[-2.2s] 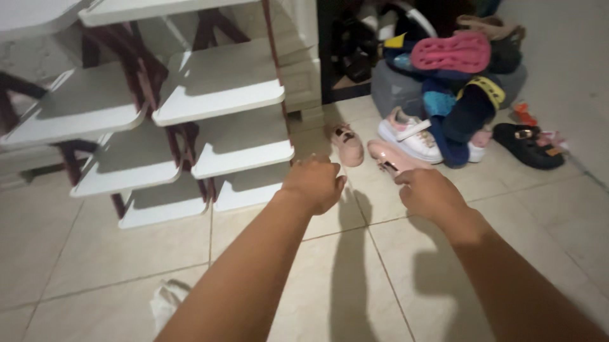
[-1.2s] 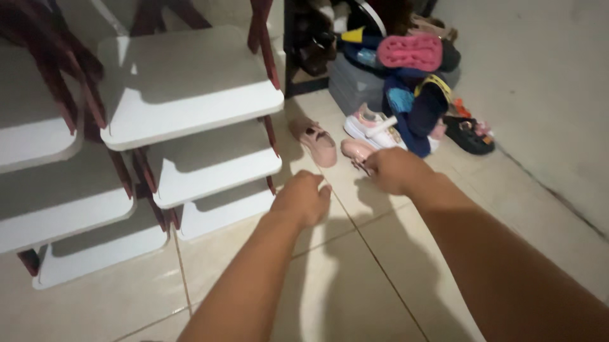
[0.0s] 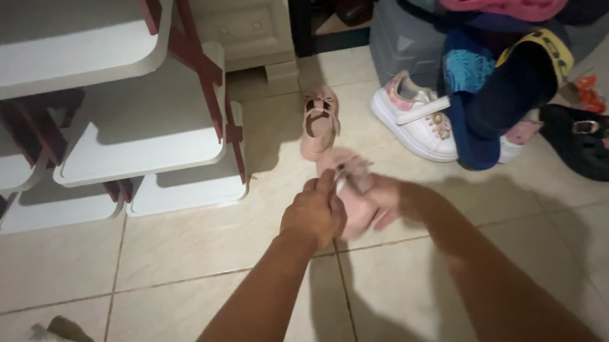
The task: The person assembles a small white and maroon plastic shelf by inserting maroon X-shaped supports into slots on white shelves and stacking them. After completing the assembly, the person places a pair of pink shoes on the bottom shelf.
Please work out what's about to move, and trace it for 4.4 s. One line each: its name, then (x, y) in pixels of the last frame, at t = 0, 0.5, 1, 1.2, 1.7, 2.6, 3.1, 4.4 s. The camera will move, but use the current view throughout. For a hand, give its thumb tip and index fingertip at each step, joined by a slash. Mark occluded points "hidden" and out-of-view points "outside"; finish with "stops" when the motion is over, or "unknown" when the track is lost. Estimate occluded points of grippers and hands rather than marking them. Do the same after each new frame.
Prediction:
pink strap shoe: (350, 190) (331, 228) (322, 233) (319, 223) (314, 230) (289, 222) (265, 240) (206, 199)
pink strap shoe: (319, 123) (316, 113) (337, 154) (355, 184) (346, 216) (325, 226) (292, 246) (234, 186)
left hand: (333, 201)/(328, 176) (315, 219)/(311, 196) (312, 214)/(309, 196) (308, 224)/(304, 191) (309, 248)/(313, 226) (306, 276)/(277, 215) (260, 244)/(257, 229) (213, 248)/(215, 199)
right hand: (351, 189)/(351, 195) (309, 147)/(307, 113) (352, 183)/(355, 177) (366, 216)/(363, 199) (362, 244)/(355, 237) (306, 277)/(313, 259) (287, 260)/(292, 253) (235, 207)/(238, 202)

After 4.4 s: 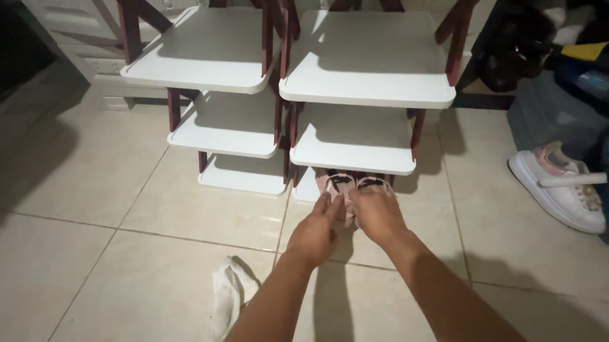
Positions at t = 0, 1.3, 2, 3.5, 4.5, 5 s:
left hand: (328, 235)/(339, 194) (335, 245)/(335, 201) (333, 244)/(331, 203) (391, 244)/(393, 213) (494, 250)/(498, 217) (536, 261)/(543, 229)
right hand: (352, 206)/(354, 202) (346, 199)/(349, 195) (363, 205)/(358, 203) (438, 225)/(420, 203) (566, 230)/(557, 203) (604, 252)/(602, 230)

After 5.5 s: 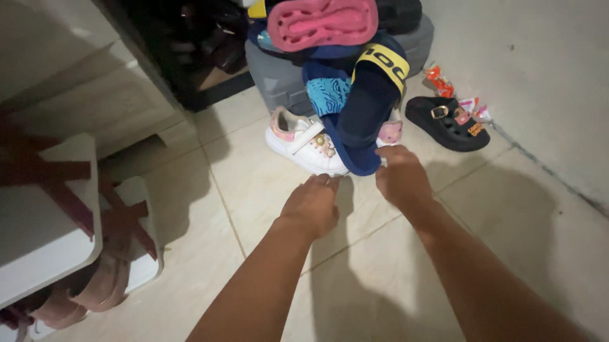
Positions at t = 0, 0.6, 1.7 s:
white and pink sneaker: (304, 143) (297, 140) (294, 131)
left hand: (331, 211)/(334, 177) (320, 179)/(327, 146) (306, 158)/(302, 137)
right hand: (382, 168)/(379, 151) (390, 158)/(384, 123) (390, 146)/(394, 153)

